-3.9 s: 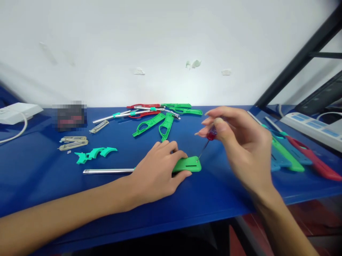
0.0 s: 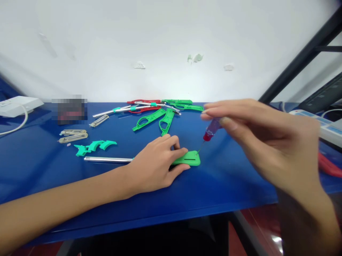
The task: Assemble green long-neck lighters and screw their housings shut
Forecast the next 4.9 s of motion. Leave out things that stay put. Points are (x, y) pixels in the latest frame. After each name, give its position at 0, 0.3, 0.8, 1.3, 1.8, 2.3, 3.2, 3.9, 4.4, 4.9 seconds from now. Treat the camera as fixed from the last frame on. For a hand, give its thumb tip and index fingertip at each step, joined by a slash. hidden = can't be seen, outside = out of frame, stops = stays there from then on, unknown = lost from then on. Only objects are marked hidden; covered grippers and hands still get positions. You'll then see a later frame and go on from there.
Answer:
green long-neck lighter: (183, 159) (183, 159) (183, 159) (183, 158) (183, 158) (182, 159) (183, 158) (184, 156) (184, 152) (193, 157)
small screwdriver with purple and red handle: (208, 136) (209, 135) (210, 135) (211, 135) (209, 138) (206, 134) (245, 122) (198, 135) stops
left hand: (189, 165)/(188, 155) (189, 166)/(188, 155) (188, 165)/(188, 154) (189, 165)/(187, 154) (189, 164)/(187, 154) (189, 165)/(189, 155) (188, 164)/(186, 153) (191, 163)/(186, 153) (191, 156)/(187, 151) (202, 162)/(201, 156)
right hand: (218, 123)/(207, 119) (217, 127)/(204, 118) (218, 123)/(204, 113) (210, 126)/(204, 107) (206, 126)/(208, 120) (216, 119)/(204, 114) (257, 92)/(258, 92) (206, 144)/(201, 139) (205, 162)/(207, 149) (211, 170)/(223, 150)

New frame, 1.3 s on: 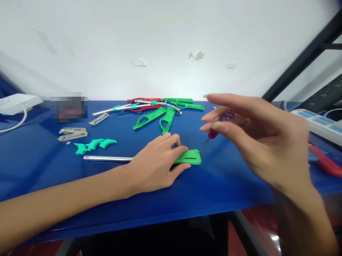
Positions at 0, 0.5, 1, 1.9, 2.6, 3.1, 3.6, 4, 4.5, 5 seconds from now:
green long-neck lighter: (183, 157) (183, 157) (183, 158) (183, 157) (185, 155) (185, 151) (194, 156) (204, 169) (218, 183) (218, 185)
small screwdriver with purple and red handle: (213, 134) (210, 137) (208, 133) (248, 121) (198, 134) stops
left hand: (189, 164)/(187, 153) (190, 164)/(188, 153) (190, 164)/(190, 154) (189, 163)/(187, 152) (192, 162)/(186, 152) (192, 155)/(187, 150) (203, 161)/(202, 155) (213, 186)/(223, 163) (240, 212)/(229, 167) (240, 218)/(228, 171)
right hand: (212, 124)/(207, 105) (208, 125)/(211, 118) (219, 117)/(207, 112) (262, 89)/(263, 89) (208, 143)/(202, 138) (206, 161)/(208, 148) (212, 169)/(225, 149) (222, 195)/(250, 162) (230, 209)/(261, 174) (231, 211)/(260, 179)

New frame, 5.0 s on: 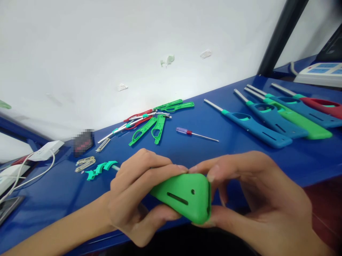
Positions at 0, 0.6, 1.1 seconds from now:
right hand: (194, 215)/(210, 178) (193, 219)/(197, 175) (201, 214)/(198, 183)

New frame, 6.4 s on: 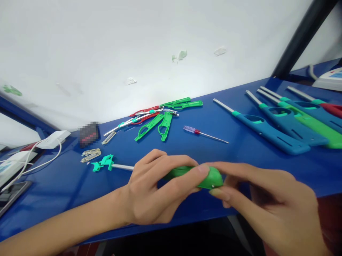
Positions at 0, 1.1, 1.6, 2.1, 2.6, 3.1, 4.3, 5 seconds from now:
green long-neck lighter: (181, 172) (196, 172) (181, 168) (181, 164) (184, 163) (182, 164) stops
small screwdriver with purple and red handle: (199, 133) (199, 133) (199, 133) (199, 133) (204, 121) (198, 133) (193, 136) (185, 139)
left hand: (192, 182)/(204, 173) (202, 185)/(192, 166) (184, 176)/(183, 165) (185, 172)/(187, 156) (185, 168)/(187, 160) stops

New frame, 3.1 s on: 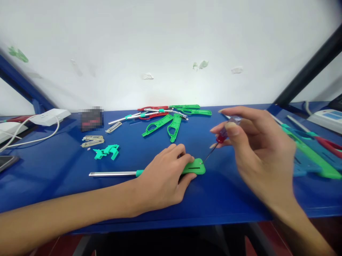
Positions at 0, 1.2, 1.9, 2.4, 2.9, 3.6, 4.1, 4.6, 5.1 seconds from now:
small screwdriver with purple and red handle: (220, 139) (215, 141) (211, 142) (212, 143) (211, 143) (211, 141) (211, 146) (217, 145) (217, 145)
right hand: (227, 123)/(223, 112) (222, 130)/(217, 110) (217, 128)/(207, 119) (222, 129)/(208, 117) (215, 130)/(207, 125) (217, 128)/(212, 118) (208, 131)/(207, 124) (210, 141)/(216, 126) (214, 138)/(220, 124)

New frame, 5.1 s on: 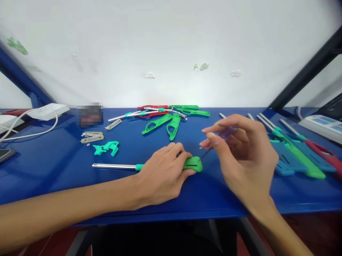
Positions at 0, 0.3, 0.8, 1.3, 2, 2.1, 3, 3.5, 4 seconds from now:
left hand: (193, 170)/(191, 160) (193, 169)/(191, 160) (194, 170)/(192, 162) (193, 171)/(192, 161) (200, 172)/(200, 162) (200, 172)/(199, 163) (200, 172)/(199, 161) stops
right hand: (212, 137)/(218, 124) (216, 137)/(219, 122) (216, 136)/(209, 122) (218, 131)/(213, 121) (219, 131)/(212, 121) (216, 131)/(211, 122) (209, 128)/(208, 119) (205, 134)/(219, 124) (215, 127)/(213, 126)

